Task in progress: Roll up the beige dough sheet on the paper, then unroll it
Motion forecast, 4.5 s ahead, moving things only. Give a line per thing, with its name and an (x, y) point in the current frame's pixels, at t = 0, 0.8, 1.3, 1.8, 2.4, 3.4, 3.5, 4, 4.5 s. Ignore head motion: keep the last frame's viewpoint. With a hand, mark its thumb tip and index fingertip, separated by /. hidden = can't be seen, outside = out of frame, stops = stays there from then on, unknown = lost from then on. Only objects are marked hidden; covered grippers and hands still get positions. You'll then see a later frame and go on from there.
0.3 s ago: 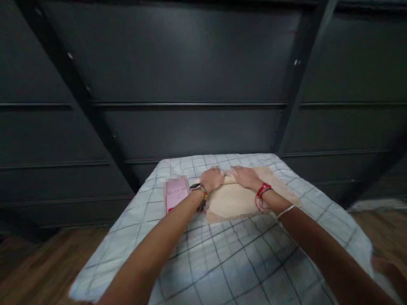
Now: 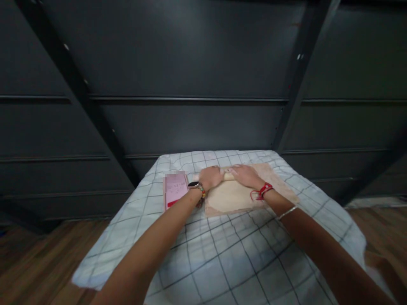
right hand: (231, 171)/(230, 173) (238, 178)/(232, 168) (239, 174)/(235, 170) (236, 175)/(232, 170) (236, 178)/(233, 174) (234, 178)/(230, 175) (233, 169)/(230, 166) stops

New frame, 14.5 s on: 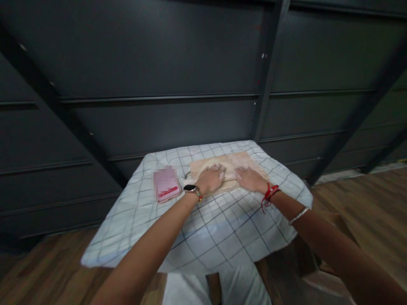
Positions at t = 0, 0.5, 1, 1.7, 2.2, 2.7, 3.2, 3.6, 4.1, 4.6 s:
wooden rolling pin: (227, 177) (222, 168) (224, 171) (223, 170) (222, 168) (224, 176) (221, 171) (221, 171) (221, 172) (216, 172)
left hand: (223, 174)/(225, 170) (218, 155)/(218, 155) (220, 164)/(221, 161) (220, 166)/(221, 161) (218, 160)/(219, 157) (221, 180)/(223, 172) (217, 173)/(220, 167) (217, 172)/(222, 169) (216, 173)/(221, 170) (207, 175)/(211, 169)
right hand: (236, 175)/(234, 170) (228, 158)/(227, 156) (228, 165)/(229, 163) (229, 164)/(229, 162) (227, 160)/(225, 160) (233, 181)/(233, 172) (230, 169)/(231, 168) (230, 169)/(231, 170) (230, 170)/(232, 171) (228, 174)/(229, 170)

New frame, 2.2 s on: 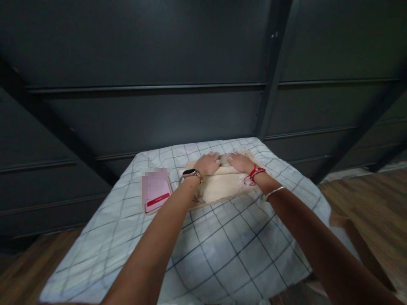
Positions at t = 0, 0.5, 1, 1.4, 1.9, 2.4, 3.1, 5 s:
wooden rolling pin: (223, 170) (225, 181) (221, 175) (221, 175) (222, 176) (215, 175) (213, 162) (211, 165)
left hand: (218, 161)/(219, 157) (221, 186)/(224, 175) (217, 177)/(220, 170) (217, 176)/(222, 171) (215, 177)/(222, 173) (205, 180)/(210, 172) (205, 159)/(207, 159) (200, 161)/(198, 165)
right hand: (229, 160)/(226, 160) (235, 187)/(235, 176) (232, 173)/(232, 171) (232, 172)/(233, 173) (232, 173)/(234, 173) (230, 178)/(231, 173) (218, 156)/(220, 158) (216, 160)/(218, 151)

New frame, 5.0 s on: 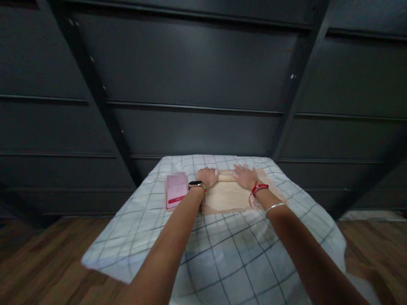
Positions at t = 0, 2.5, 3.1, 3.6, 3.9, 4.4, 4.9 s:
left hand: (217, 172)/(214, 176) (214, 172)/(212, 175) (214, 159)/(213, 161) (215, 168)/(215, 169) (215, 174)/(213, 177) (215, 178)/(213, 177) (214, 162)/(211, 166)

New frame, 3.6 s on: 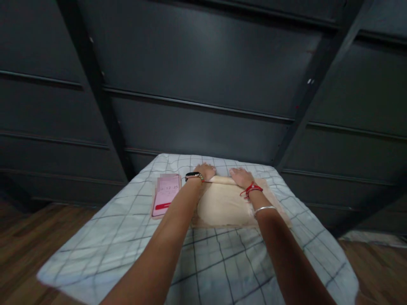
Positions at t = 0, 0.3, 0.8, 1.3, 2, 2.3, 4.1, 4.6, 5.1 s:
wooden rolling pin: (222, 180) (223, 188) (222, 189) (221, 180) (222, 178) (222, 184) (220, 176) (220, 179) (221, 188)
left hand: (213, 172)/(214, 173) (212, 180)/(210, 182) (212, 184)/(210, 182) (213, 165)/(210, 169) (214, 167)/(213, 170) (213, 179)/(212, 181) (212, 163)/(210, 165) (212, 171)/(211, 174) (214, 185)/(211, 185)

